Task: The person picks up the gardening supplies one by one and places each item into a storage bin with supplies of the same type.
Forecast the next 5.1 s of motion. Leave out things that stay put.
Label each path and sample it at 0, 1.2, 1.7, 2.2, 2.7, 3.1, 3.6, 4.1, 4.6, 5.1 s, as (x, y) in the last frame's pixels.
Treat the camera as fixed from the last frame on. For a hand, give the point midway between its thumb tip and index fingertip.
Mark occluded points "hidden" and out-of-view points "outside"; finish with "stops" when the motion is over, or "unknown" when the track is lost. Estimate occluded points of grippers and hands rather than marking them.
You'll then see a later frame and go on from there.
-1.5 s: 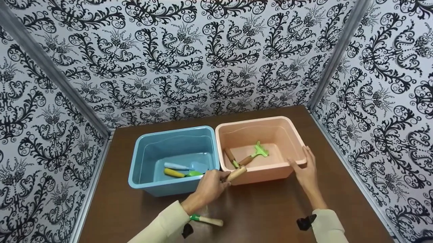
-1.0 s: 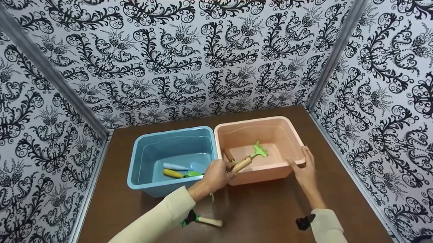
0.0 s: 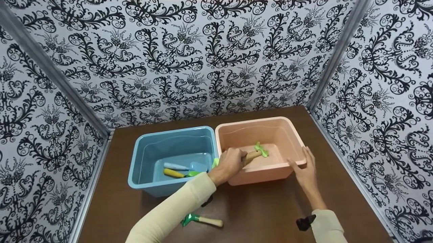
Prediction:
light green hand rake with brown wooden handle: (244, 159) (247, 146) (250, 147) (246, 147) (243, 149) stops
left hand: (245, 162) (251, 151) (254, 151) (248, 153) (244, 156) (245, 157) (246, 158) (246, 155) (246, 156) (249, 160)

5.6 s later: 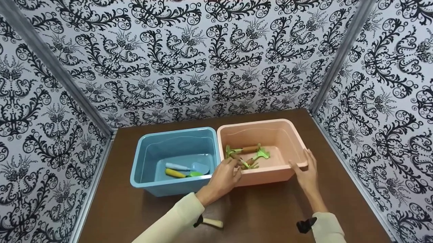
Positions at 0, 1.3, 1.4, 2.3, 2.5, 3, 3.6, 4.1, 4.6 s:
dark green hand rake with pale wooden handle: (206, 221) (206, 221) (206, 221) (206, 221) (206, 221) (207, 221) (206, 219) (208, 219) (209, 211)
left hand: (243, 169) (229, 197) (227, 200) (218, 215) (212, 213) (208, 218) (209, 222) (209, 223) (210, 217)

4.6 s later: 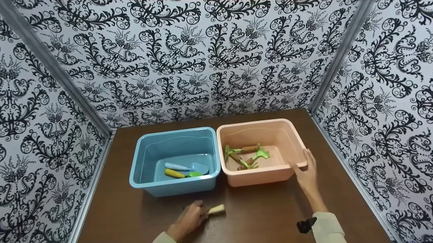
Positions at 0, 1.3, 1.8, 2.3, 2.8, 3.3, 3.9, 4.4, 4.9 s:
dark green hand rake with pale wooden handle: (209, 212) (221, 199) (228, 194) (230, 187) (235, 176) (246, 164) (258, 147) stops
left hand: (209, 217) (225, 201) (231, 197) (234, 190) (240, 180) (248, 167) (258, 150) stops

